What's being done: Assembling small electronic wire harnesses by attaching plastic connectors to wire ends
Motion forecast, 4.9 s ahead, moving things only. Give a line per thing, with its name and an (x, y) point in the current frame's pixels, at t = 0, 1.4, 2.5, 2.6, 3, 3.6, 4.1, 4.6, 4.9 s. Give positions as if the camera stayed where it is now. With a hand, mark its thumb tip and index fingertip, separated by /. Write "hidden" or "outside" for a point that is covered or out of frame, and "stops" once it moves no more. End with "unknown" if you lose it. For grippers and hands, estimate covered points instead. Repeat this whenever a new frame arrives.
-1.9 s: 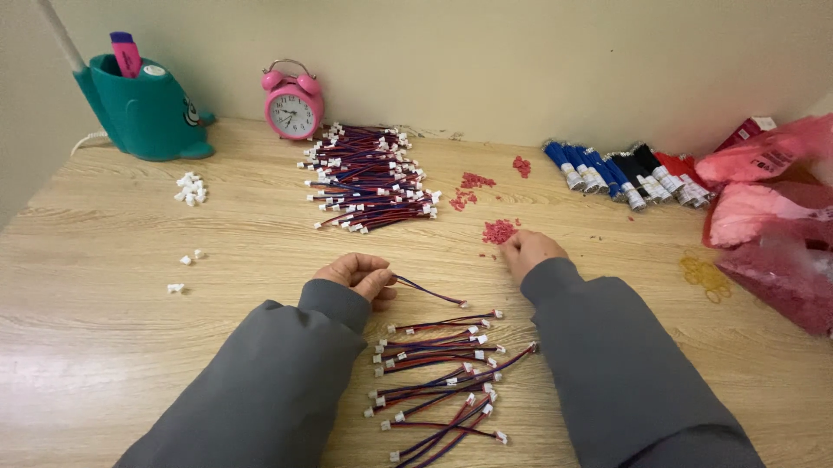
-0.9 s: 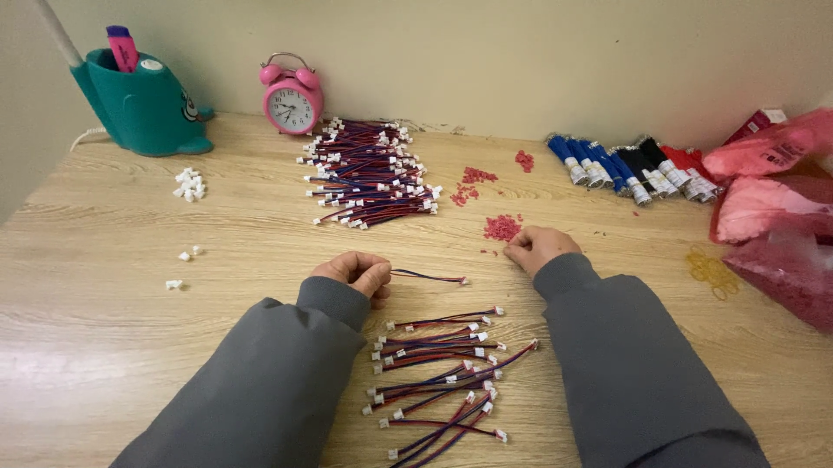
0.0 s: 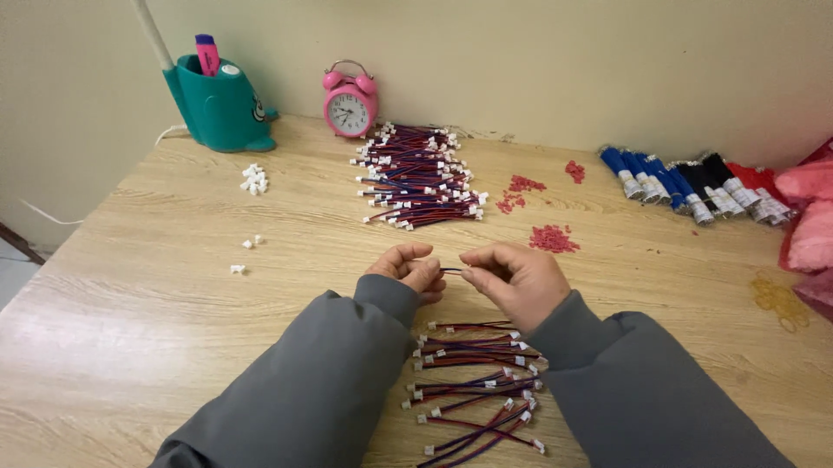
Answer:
red and blue wire with white connectors: (456, 269) (473, 277) (474, 275) (474, 276) (476, 278) (471, 277) (483, 281) (526, 356) (526, 356)
left hand: (434, 263)/(427, 252) (442, 269)/(437, 256) (444, 267)/(434, 251) (443, 267)/(433, 250) (444, 266)/(436, 250) (439, 265)/(432, 246) (442, 272)/(437, 245) (411, 254)/(406, 210) (415, 254)/(417, 236)
right hand: (467, 273)/(464, 255) (457, 279)/(452, 267) (458, 279)/(456, 270) (458, 278)/(455, 270) (454, 276)/(453, 273) (459, 281)/(453, 269) (466, 282)/(463, 272) (567, 262)/(558, 251) (546, 268)/(545, 263)

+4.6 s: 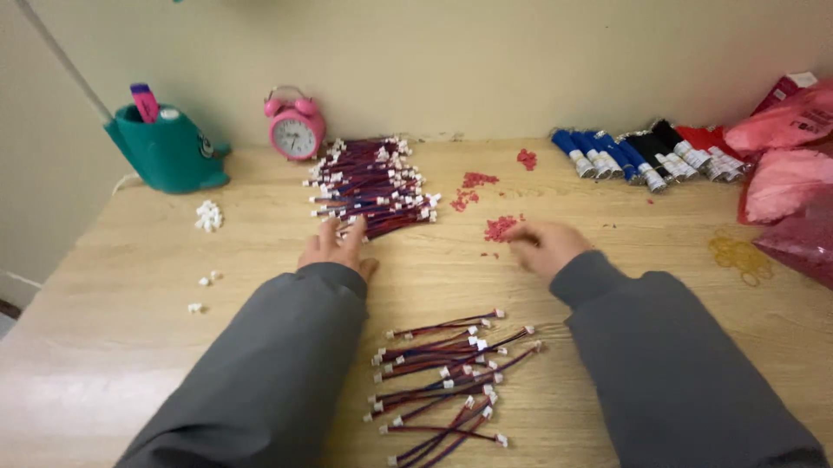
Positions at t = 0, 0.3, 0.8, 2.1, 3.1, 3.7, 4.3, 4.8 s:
red and blue wire with white connectors: hidden hidden (393, 246) (388, 231) (412, 240) (408, 269) (423, 270) (424, 271)
left hand: (370, 264)/(358, 222) (373, 263)/(373, 245) (369, 274)/(365, 251) (342, 240)/(341, 234) (371, 258)/(374, 249) (388, 267)/(391, 258) (393, 270)/(389, 259) (396, 271)/(394, 260)
right hand: (514, 248)/(507, 238) (501, 257)/(502, 252) (483, 252)/(485, 252) (462, 265)/(462, 255) (422, 262)/(422, 253) (414, 271)/(416, 261) (407, 271)/(397, 263) (404, 273)/(403, 263)

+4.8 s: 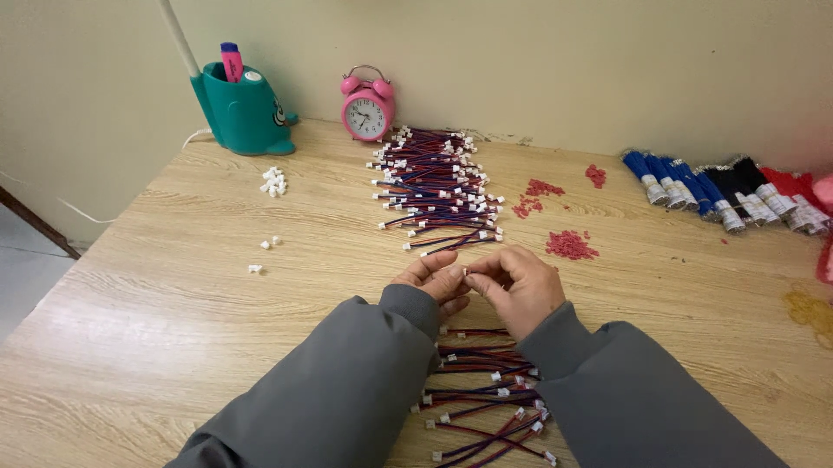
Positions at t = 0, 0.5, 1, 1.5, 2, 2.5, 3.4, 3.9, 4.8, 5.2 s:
red and blue wire with white connectors: (484, 276) (486, 274) (491, 275) (484, 350) (484, 350) (484, 350) (484, 350) hidden hidden hidden
red and blue wire with white connectors: hidden hidden hidden (452, 243) (446, 242) (480, 259) (485, 283) (479, 267) (475, 268) (502, 266)
left hand: (457, 271)/(454, 259) (457, 269)/(453, 256) (463, 266)/(457, 244) (434, 263)/(428, 244) (423, 248)/(420, 242) (448, 275)/(443, 270) (452, 275)/(448, 266) (450, 265)/(450, 257) (453, 264)/(458, 262) (455, 263)/(454, 255)
right hand: (471, 276)/(472, 266) (472, 272)/(470, 260) (478, 275)/(475, 264) (568, 265)/(566, 254) (554, 273)/(561, 269) (564, 262)/(569, 270) (552, 257)/(554, 262) (512, 258)/(514, 246) (477, 278)/(474, 261) (476, 275)/(469, 266)

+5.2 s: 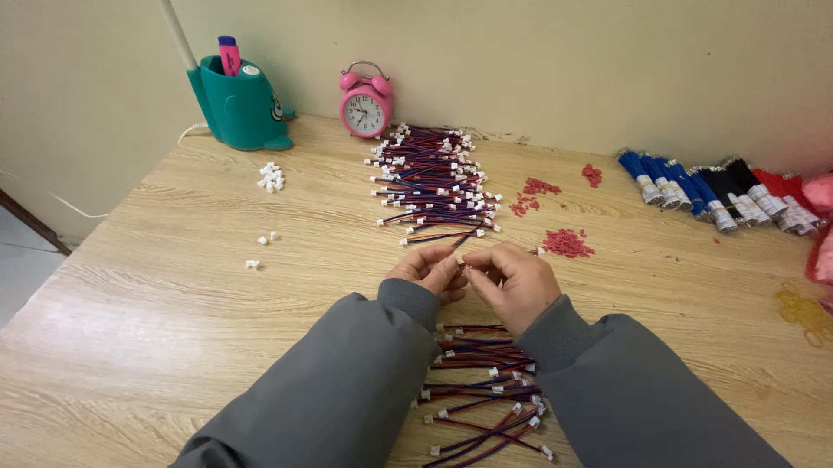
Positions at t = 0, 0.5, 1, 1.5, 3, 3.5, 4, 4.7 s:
red and blue wire with white connectors: (498, 263) (484, 271) (481, 271) (481, 275) (480, 317) stops
red and blue wire with white connectors: (462, 241) (462, 241) (462, 241) (462, 241) (456, 244) (474, 244) (472, 249) (511, 250)
left hand: (451, 259)/(451, 252) (459, 265)/(455, 250) (456, 264)/(453, 244) (461, 269)/(456, 244) (426, 243)/(433, 240) (413, 239)/(426, 238) (447, 258)/(451, 253) (452, 258)/(455, 251)
right hand: (473, 270)/(466, 261) (469, 272)/(467, 264) (460, 273)/(462, 267) (473, 280)/(468, 267) (556, 264)/(553, 256) (552, 258)/(554, 258) (533, 248)/(539, 236) (477, 275)/(477, 260)

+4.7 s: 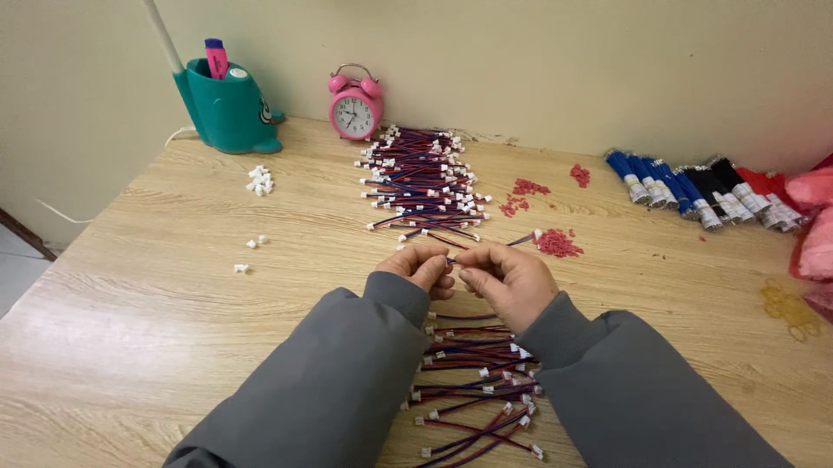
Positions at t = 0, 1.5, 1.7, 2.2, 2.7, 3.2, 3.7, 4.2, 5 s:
red and blue wire with white connectors: (497, 250) (478, 270) (480, 271) (478, 269) (478, 270) (486, 274) hidden hidden hidden
left hand: (439, 259)/(443, 251) (454, 267)/(448, 241) (452, 265)/(445, 238) (451, 263)/(443, 236) (448, 261)/(444, 235) (459, 268)/(456, 240) (401, 230)/(391, 180) (381, 220)/(368, 186) (358, 186)/(338, 169)
right hand: (464, 275)/(463, 260) (457, 275)/(455, 267) (462, 276)/(463, 265) (460, 269)/(462, 256) (456, 268)/(453, 265) (474, 280)/(470, 270) (522, 309)/(523, 298) (510, 313)/(515, 310) (510, 318)/(517, 312)

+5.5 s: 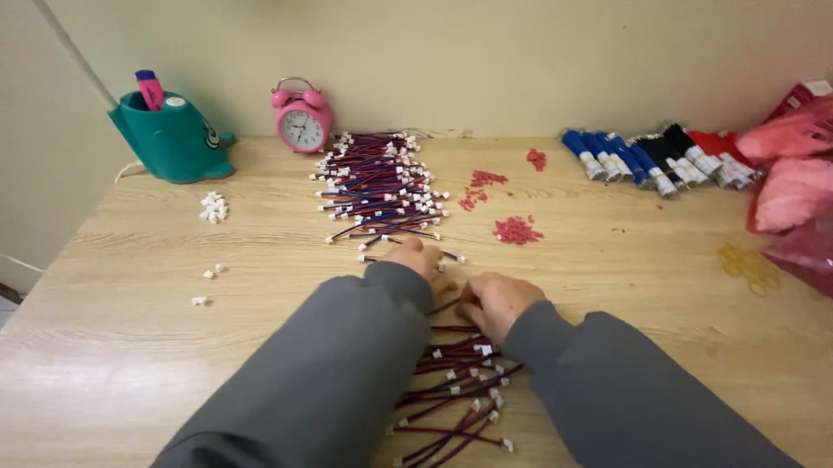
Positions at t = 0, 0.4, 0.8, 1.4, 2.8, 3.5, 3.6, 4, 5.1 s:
red and blue wire with white connectors: (401, 261) (399, 254) (368, 241) (392, 258) (408, 263) (433, 261) (432, 260) (439, 256) (445, 250)
left hand: (448, 281)/(437, 261) (457, 271)/(446, 265) (404, 244)/(398, 230) (393, 253)/(392, 245) (406, 271)/(410, 256) (411, 274)/(400, 251) (409, 275)/(398, 253) (402, 275)/(397, 254) (400, 275)/(394, 254)
right hand: (462, 309)/(465, 302) (467, 304)/(472, 301) (467, 283)/(476, 285) (477, 265)/(477, 261) (428, 268)/(430, 254) (419, 274)/(412, 263) (418, 273)/(412, 265) (421, 265)/(418, 256) (540, 177)/(547, 170)

